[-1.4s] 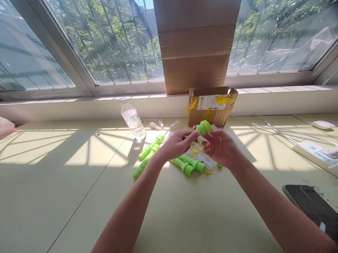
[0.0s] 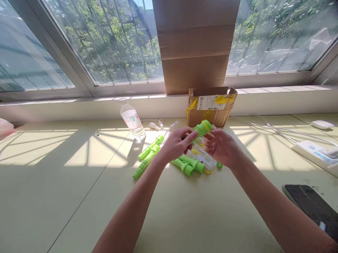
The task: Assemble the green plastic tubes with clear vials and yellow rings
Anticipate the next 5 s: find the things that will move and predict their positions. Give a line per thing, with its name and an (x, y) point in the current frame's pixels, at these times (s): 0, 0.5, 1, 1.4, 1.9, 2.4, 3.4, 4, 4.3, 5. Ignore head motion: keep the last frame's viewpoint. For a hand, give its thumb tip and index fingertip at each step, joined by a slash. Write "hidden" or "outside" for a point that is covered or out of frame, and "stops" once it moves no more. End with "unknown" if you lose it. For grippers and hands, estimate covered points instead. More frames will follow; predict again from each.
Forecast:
left hand: (201, 134)/(194, 143) (201, 135)/(195, 145) (200, 138)/(199, 140) (202, 140)/(196, 147) (203, 139)/(200, 148) (201, 140)/(193, 137) (201, 135)/(194, 149) (204, 143)/(195, 139) (203, 140)/(193, 140) (203, 137)/(197, 145)

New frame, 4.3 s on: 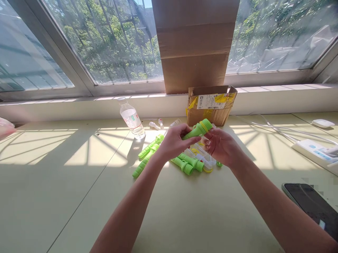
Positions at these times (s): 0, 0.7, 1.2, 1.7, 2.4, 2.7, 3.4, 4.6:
left hand: (202, 139)/(193, 139) (203, 136)/(197, 144) (203, 134)/(197, 146) (202, 139)/(195, 136) (201, 138)/(197, 140) (201, 137)/(197, 144) (198, 130)/(198, 144) (197, 128)/(197, 143)

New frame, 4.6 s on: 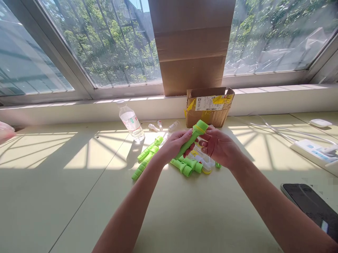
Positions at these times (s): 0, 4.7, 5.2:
green plastic tube: (190, 140) (213, 145) (212, 146)
yellow ring: (199, 129) (210, 125) (209, 125)
right hand: (206, 133)/(203, 128) (212, 122)/(206, 128) (211, 123)/(206, 130)

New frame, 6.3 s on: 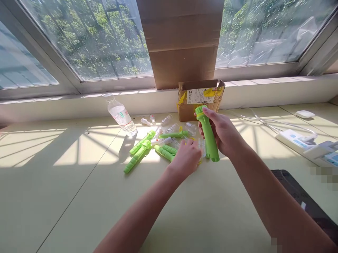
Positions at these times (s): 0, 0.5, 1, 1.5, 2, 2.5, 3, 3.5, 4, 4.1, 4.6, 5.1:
green plastic tube: (208, 134) (208, 135) (204, 139) (199, 143) (198, 144) (198, 146) (191, 151) (190, 153) (196, 148) (197, 148) (198, 142) (198, 144)
yellow ring: (202, 115) (201, 116) (195, 125) (189, 133) (190, 135) (188, 137) (186, 137) (186, 137) (192, 132) (192, 130) (196, 124) (195, 126)
small whitish vial: (196, 151) (200, 150) (175, 130) (177, 126) (177, 127) (179, 130) (180, 127) (182, 127) (187, 121) (189, 120) (194, 113) (192, 115)
left hand: (194, 157)/(196, 159) (201, 154)/(199, 152) (177, 129)/(176, 128) (177, 122)/(173, 120) (175, 122)/(173, 121) (179, 128)/(179, 125) (185, 127)/(185, 121) (185, 127)/(187, 117) (182, 120)/(187, 126) (185, 126)/(187, 133) (197, 157)/(193, 153) (201, 159)/(198, 154)
right hand: (205, 109)/(203, 121) (204, 110)/(201, 122) (192, 127)/(190, 128) (186, 139)/(183, 136) (185, 140)/(180, 135) (185, 142)/(181, 140) (183, 143)/(182, 143) (182, 144)/(180, 140) (186, 136)/(184, 132) (188, 134)/(186, 131) (193, 127)/(192, 126) (191, 129)/(190, 128)

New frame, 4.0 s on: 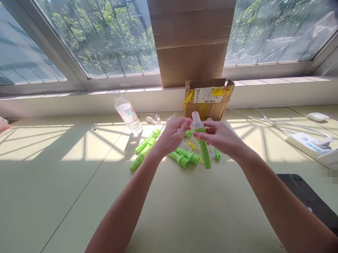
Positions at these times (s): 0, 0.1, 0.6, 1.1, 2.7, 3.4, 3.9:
yellow ring: (200, 131) (201, 130) (206, 123) (204, 125) (206, 124) (200, 135) (199, 137)
small whitish vial: (197, 120) (198, 119) (204, 111) (202, 114) (204, 112) (194, 126) (192, 128)
clear ribbed cap vial: hidden hidden hidden hidden hidden (173, 111) (182, 118)
left hand: (191, 118)/(195, 125) (193, 124)/(195, 132) (203, 157)/(199, 153) (207, 159)/(204, 153) unknown
right hand: (195, 135)/(191, 131) (196, 133)/(194, 130) (202, 126)/(201, 125) (200, 128)/(198, 127) (202, 128)/(199, 123) (196, 138)/(195, 134) (196, 141)/(192, 138)

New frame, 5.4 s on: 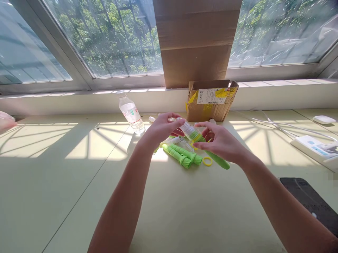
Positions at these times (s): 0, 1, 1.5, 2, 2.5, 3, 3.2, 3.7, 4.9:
green plastic tube: (211, 153) (204, 140) (202, 138) (201, 136) (200, 132) (199, 133) (202, 132) (199, 136) (198, 132)
yellow ring: (197, 138) (195, 134) (193, 133) (190, 131) (188, 128) (185, 131) (186, 132) (185, 136) (182, 136)
small whitish vial: (189, 130) (185, 129) (183, 127) (179, 125) (177, 123) (175, 129) (176, 132) (174, 134) hidden
clear ribbed cap vial: (185, 128) (183, 128) (181, 127) (178, 125) (175, 123) (172, 128) (174, 131) (172, 134) (170, 137)
left hand: (190, 121)/(185, 122) (186, 121)/(181, 120) (185, 121)/(180, 119) (181, 119)/(177, 117) (178, 118)/(174, 116) (181, 120)/(174, 126) (185, 131)/(177, 132) (184, 139)/(181, 131) (185, 151)/(178, 149)
right hand: (195, 143)/(195, 127) (196, 144)/(195, 127) (195, 145)/(194, 130) (196, 139)/(195, 138) (200, 140)/(202, 132) (204, 139)/(203, 126) (206, 133)/(205, 124) (204, 135)/(203, 129) (212, 122)/(207, 119)

